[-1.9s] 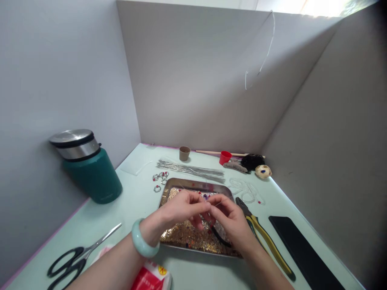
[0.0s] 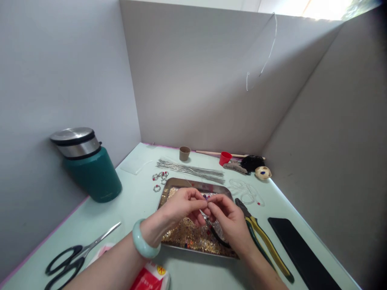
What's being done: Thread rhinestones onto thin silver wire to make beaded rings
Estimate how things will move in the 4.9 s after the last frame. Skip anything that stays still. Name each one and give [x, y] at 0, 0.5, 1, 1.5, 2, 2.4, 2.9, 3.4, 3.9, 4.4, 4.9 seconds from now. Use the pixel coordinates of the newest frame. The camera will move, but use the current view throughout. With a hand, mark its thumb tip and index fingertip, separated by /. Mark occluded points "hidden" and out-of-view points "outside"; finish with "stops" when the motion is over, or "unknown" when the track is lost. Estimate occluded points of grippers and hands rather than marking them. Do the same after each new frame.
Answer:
thin silver wire with rhinestones: [207, 203] [203, 203] [204, 207] [204, 200] [199, 194] [199, 194] [199, 193] [204, 202] [205, 204] stops
left hand: [211, 203]/[205, 203] [205, 198]/[202, 200] [208, 201]/[205, 207] [204, 195]/[198, 197] [198, 193]/[195, 193] [197, 191]/[194, 193] [198, 192]/[194, 194] [205, 211]/[202, 212] [205, 212]/[201, 214] stops
right hand: [210, 202]/[208, 202] [205, 208]/[204, 214] [206, 204]/[205, 213] [210, 202]/[208, 206] [211, 211]/[210, 214] [207, 198]/[206, 200] [206, 195]/[206, 197] [228, 180]/[223, 181] [226, 183]/[223, 182] stops

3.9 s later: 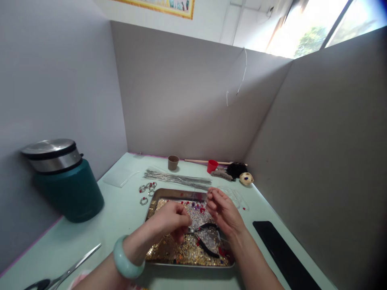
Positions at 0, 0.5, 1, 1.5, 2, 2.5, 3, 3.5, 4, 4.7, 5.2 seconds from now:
thin silver wire with rhinestones: [193, 214] [193, 215] [193, 215] [193, 215] [198, 213] [194, 205] stops
left hand: [194, 222]/[189, 225] [193, 223]/[190, 225] [193, 224]/[189, 227] [192, 224]/[189, 226] [197, 213]/[194, 214] [195, 207]/[194, 205] [192, 200]/[193, 206] [192, 200]/[193, 203] [192, 199]/[194, 205] [192, 201]/[190, 205] [193, 205]/[190, 208]
right hand: [213, 191]/[210, 190] [213, 192]/[212, 189] [213, 192]/[212, 190] [213, 193]/[212, 191] [205, 202]/[203, 199] [197, 204]/[195, 204] [197, 205]/[195, 206] [193, 206]/[192, 210] [188, 207]/[188, 212] [189, 206]/[190, 212] [196, 204]/[196, 208]

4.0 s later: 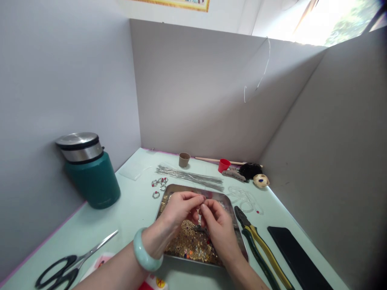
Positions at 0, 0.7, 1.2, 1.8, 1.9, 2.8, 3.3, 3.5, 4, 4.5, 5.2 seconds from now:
thin silver wire with rhinestones: [203, 201] [203, 201] [205, 202] [206, 202] [206, 202] [204, 199] [204, 202] [204, 203] [205, 204] [207, 212] [205, 205]
left hand: [206, 197]/[207, 203] [205, 199]/[203, 203] [206, 203]/[203, 205] [208, 202]/[207, 205] [207, 201]/[208, 204] [205, 196]/[205, 200] [207, 199]/[205, 205] [207, 201]/[204, 204] [208, 207]/[206, 212] [210, 217]/[209, 226] [204, 215]/[208, 221]
right hand: [201, 204]/[201, 209] [202, 203]/[203, 210] [209, 202]/[209, 205] [210, 203]/[208, 205] [210, 203]/[208, 204] [209, 202]/[207, 207] [206, 202]/[208, 208] [209, 202]/[209, 203] [211, 205]/[209, 209] [210, 213]/[208, 210] [208, 207]/[211, 212]

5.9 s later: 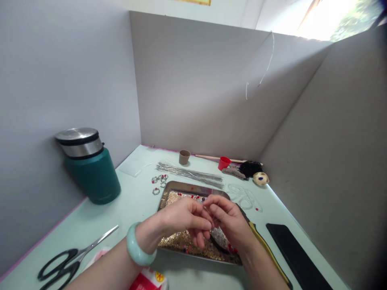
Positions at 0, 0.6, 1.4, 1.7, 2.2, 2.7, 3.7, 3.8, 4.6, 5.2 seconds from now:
thin silver wire with rhinestones: [209, 213] [210, 203] [210, 215] [212, 220] [211, 210] [207, 199] [204, 199] stops
left hand: [213, 228]/[211, 229] [211, 207]/[209, 208] [211, 221]/[210, 223] [212, 228]/[211, 230] [213, 215]/[213, 218] [209, 197]/[212, 203] [205, 198]/[206, 202] [205, 198]/[205, 201] [206, 198]/[203, 199] [205, 197]/[206, 201]
right hand: [210, 205]/[206, 204] [218, 199]/[218, 203] [219, 201]/[213, 206] [218, 208]/[217, 214] [214, 199]/[208, 197] [212, 198]/[211, 197] [202, 203]/[203, 215] [202, 203]/[202, 215] [209, 199]/[206, 200] [202, 202]/[202, 214]

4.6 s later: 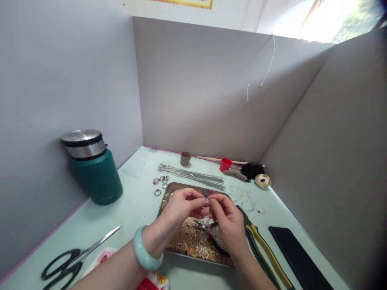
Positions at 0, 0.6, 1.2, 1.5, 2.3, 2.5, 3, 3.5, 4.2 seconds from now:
thin silver wire with rhinestones: [207, 200] [205, 200] [206, 200] [206, 200] [204, 198] [204, 199] [205, 197] [196, 193] [196, 195]
left hand: [209, 199]/[205, 201] [208, 198]/[209, 203] [208, 199]/[206, 200] [207, 200]/[203, 199] [206, 196]/[206, 200] [207, 194]/[207, 201] [202, 191]/[201, 195] [193, 186]/[193, 188] [194, 187]/[194, 189]
right hand: [212, 200]/[209, 201] [204, 204]/[204, 216] [204, 203]/[202, 212] [212, 199]/[209, 201] [204, 203]/[203, 214] [203, 204]/[203, 215] [217, 194]/[212, 200] [212, 204]/[211, 208] [204, 203]/[204, 206]

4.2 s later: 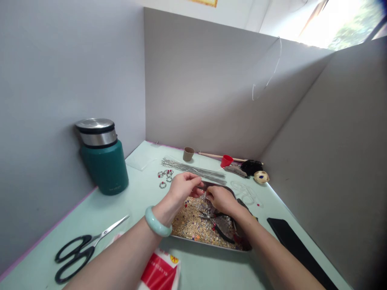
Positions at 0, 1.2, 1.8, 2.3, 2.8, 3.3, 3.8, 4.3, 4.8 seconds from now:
thin silver wire with rhinestones: [204, 185] [211, 192] [215, 194] [215, 194] [214, 193] [213, 194] [221, 197] [218, 192] [218, 192]
left hand: [202, 178]/[201, 180] [210, 194]/[210, 195] [215, 201]/[213, 203] [214, 200]/[211, 203] [214, 198]/[210, 202] [213, 199]/[210, 202] [221, 198]/[219, 199] [219, 186]/[218, 194] [221, 191]/[220, 196]
right hand: [208, 195]/[208, 198] [212, 181]/[215, 190] [231, 174]/[224, 175] [230, 175]/[225, 177] [231, 175]/[227, 175] [232, 178]/[229, 180] [233, 182]/[226, 184] [220, 186]/[219, 188] [219, 186]/[219, 188]

